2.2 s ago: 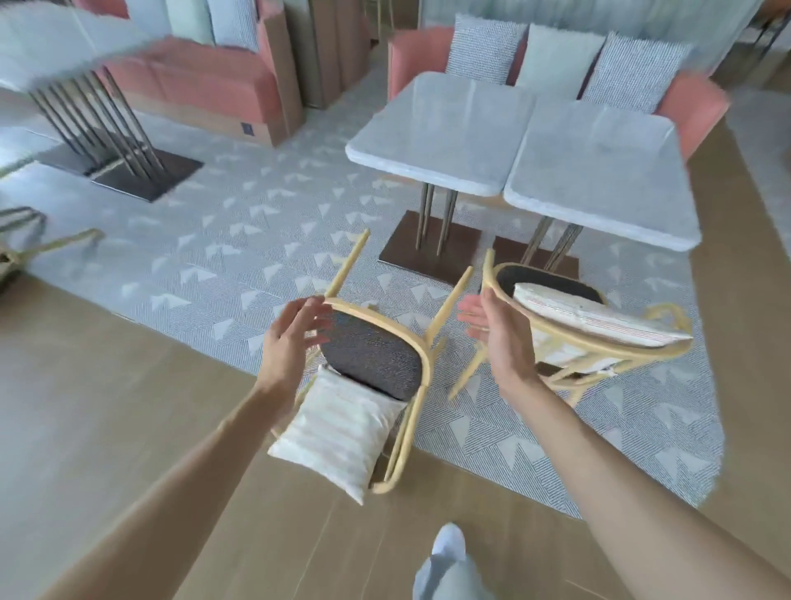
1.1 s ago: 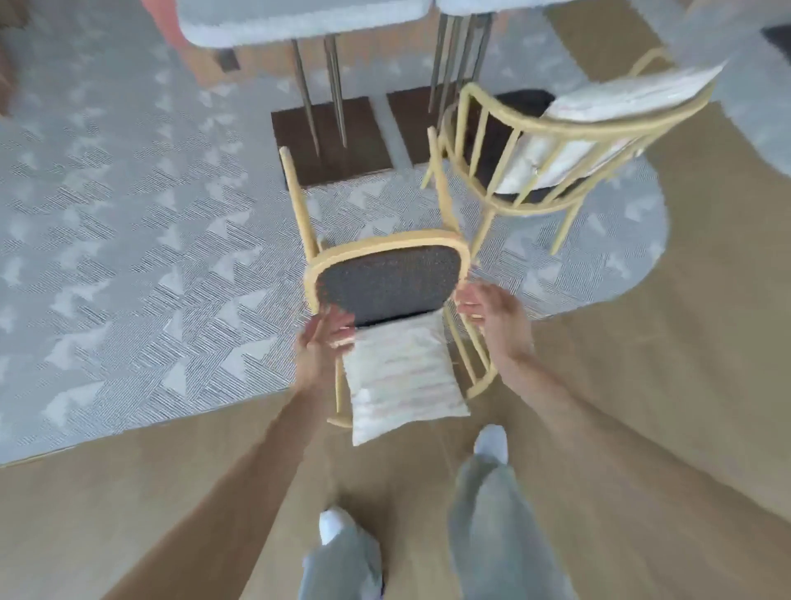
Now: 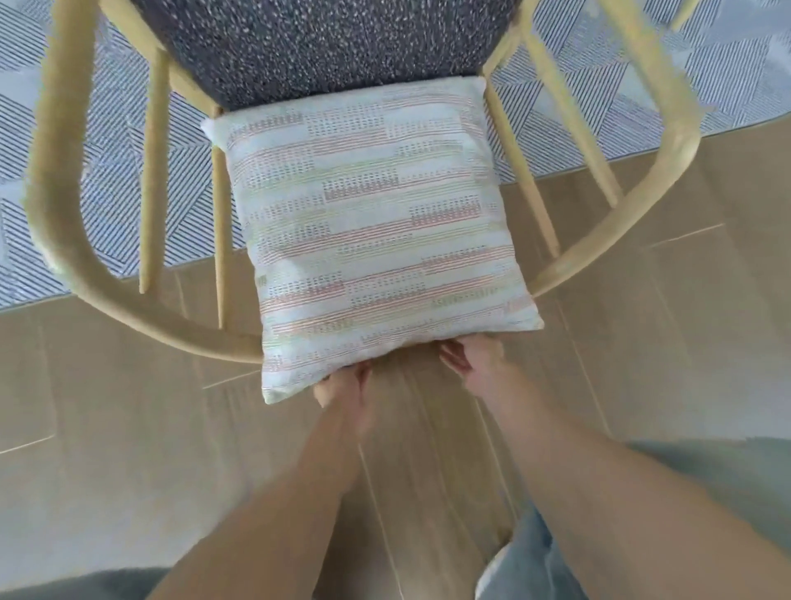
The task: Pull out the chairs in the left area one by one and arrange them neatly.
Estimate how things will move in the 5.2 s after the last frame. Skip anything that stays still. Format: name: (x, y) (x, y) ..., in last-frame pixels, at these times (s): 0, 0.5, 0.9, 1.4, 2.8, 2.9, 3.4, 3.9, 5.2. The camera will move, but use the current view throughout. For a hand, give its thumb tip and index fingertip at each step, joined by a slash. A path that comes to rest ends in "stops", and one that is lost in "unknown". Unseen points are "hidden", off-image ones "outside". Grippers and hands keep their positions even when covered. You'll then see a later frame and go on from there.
wooden armchair with striped cushion: (358, 124) (353, 117) (331, 24) hidden hidden hidden hidden hidden hidden
left hand: (359, 365)/(355, 359) (358, 349)/(348, 340) (301, 359)/(287, 360) unknown
right hand: (451, 342)/(449, 335) (443, 334)/(441, 320) (479, 339)/(486, 331) unknown

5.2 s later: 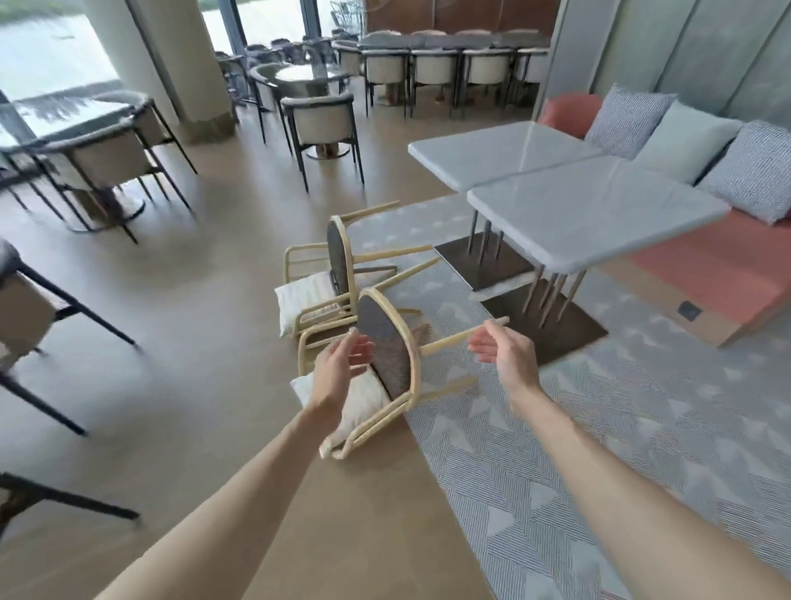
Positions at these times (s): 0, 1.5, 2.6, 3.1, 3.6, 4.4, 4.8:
wooden armchair with striped cushion: (377, 371) (377, 371) (394, 384) (398, 381) (388, 369) (405, 317) (441, 302)
left hand: (354, 332)/(372, 344) (304, 264)/(305, 276) (302, 414)/(307, 412) (308, 411)/(311, 409) (290, 385)/(289, 385) (319, 287)/(317, 291) (373, 258)/(371, 261)
right hand: (486, 323)/(470, 337) (320, 301)/(313, 304) (316, 439)/(317, 436) (317, 429)/(322, 433) (299, 409)/(303, 411) (332, 308)/(332, 318) (390, 277)/(383, 285)

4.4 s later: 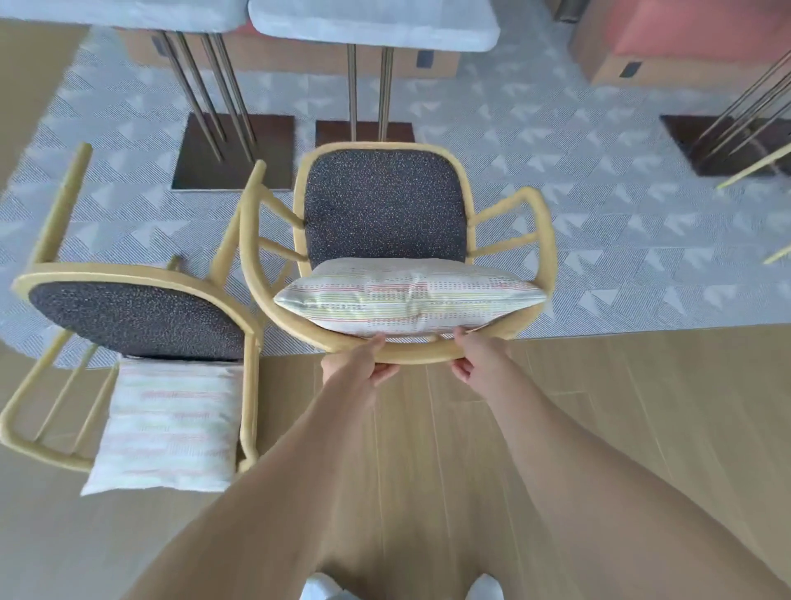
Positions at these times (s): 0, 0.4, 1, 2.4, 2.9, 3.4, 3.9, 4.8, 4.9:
wooden armchair with striped cushion: (393, 257) (389, 199) (386, 200) (421, 220) stops
wooden armchair with striped cushion: (148, 353) (148, 353) (148, 353) (148, 353) (148, 353) (148, 353) (148, 353) (241, 321) (238, 322)
left hand: (393, 338)/(377, 349) (383, 209)/(367, 222) (357, 186)/(359, 210) outside outside outside (100, 505)/(103, 496) (157, 475)/(158, 469) (156, 478)/(158, 469)
right hand: (449, 329)/(460, 339) (440, 207)/(449, 224) (436, 193)/(429, 205) outside outside outside (141, 512)/(138, 511) (197, 472)/(210, 469) (194, 473)/(206, 472)

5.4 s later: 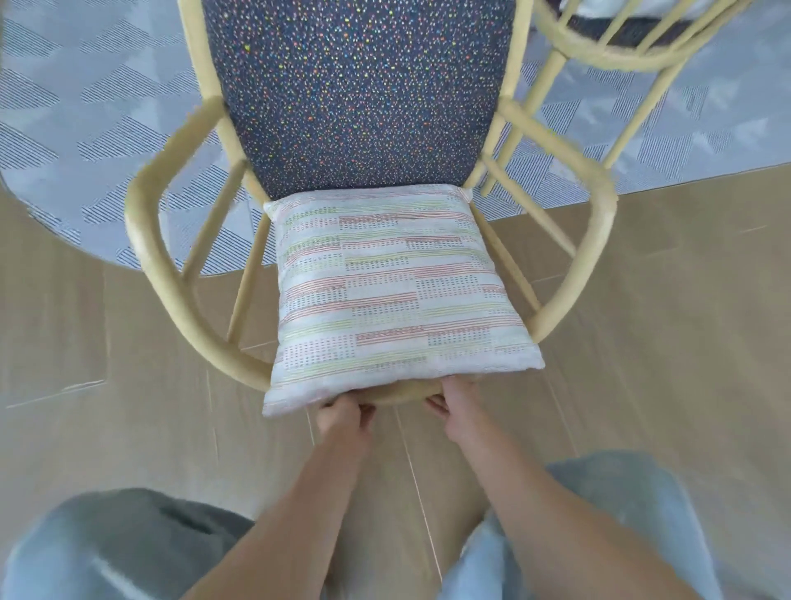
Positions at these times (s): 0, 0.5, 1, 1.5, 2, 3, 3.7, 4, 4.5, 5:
wooden armchair with striped cushion: (368, 198) (350, 39) outside outside outside outside outside outside outside outside
left hand: (360, 394)/(356, 387) (315, 183)/(296, 220) outside outside outside unknown
right hand: (439, 371)/(433, 371) (505, 183)/(513, 220) outside outside outside unknown

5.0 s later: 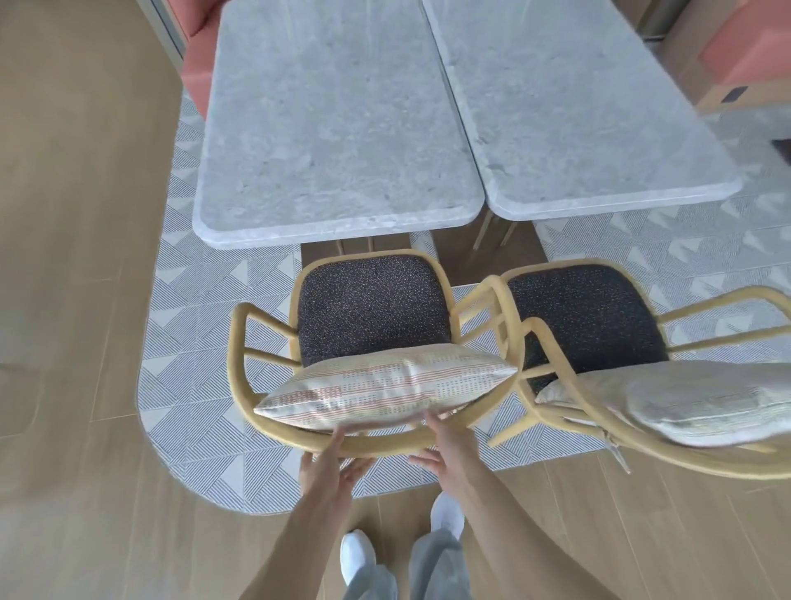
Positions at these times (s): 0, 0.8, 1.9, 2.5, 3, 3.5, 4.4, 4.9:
wooden armchair with striped cushion: (630, 371) (630, 371) (630, 371) (649, 367) (663, 355) (659, 308) (780, 304) outside
wooden armchair with striped cushion: (377, 359) (373, 339) (405, 339) stops
left hand: (352, 432)/(342, 434) (360, 410)/(356, 415) (768, 424)/(749, 427) (720, 438)/(696, 454) (706, 425)/(696, 436) (679, 360)/(663, 370) (737, 337)/(753, 350) outside
right hand: (419, 413)/(428, 422) (407, 402)/(401, 403) outside outside outside/(784, 415) (747, 349)/(742, 351) outside outside

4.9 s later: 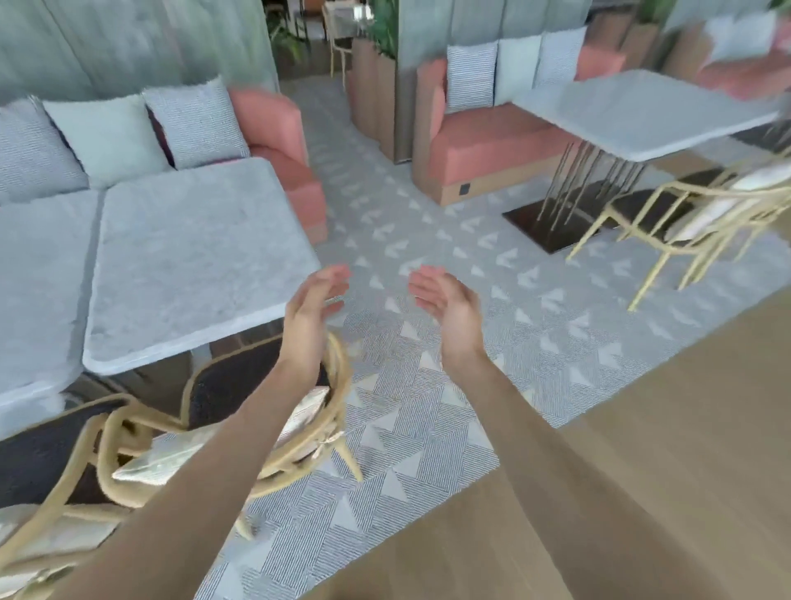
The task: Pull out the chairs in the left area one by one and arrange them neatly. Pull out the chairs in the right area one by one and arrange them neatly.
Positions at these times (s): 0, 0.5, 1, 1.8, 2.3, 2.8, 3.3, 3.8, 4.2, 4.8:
wooden armchair with striped cushion: (680, 223) (680, 223) (680, 223) (680, 223) (680, 223) (680, 223) (704, 213) (712, 195) (735, 177) outside
left hand: (332, 281)/(353, 274) (789, 240)/outside outside outside outside outside/(785, 168) (784, 187)/(780, 193) (769, 184)/(757, 193) (758, 184)/(752, 191) outside
right hand: (438, 276)/(419, 277) outside outside outside outside outside outside outside/(786, 179) outside/(790, 174) outside

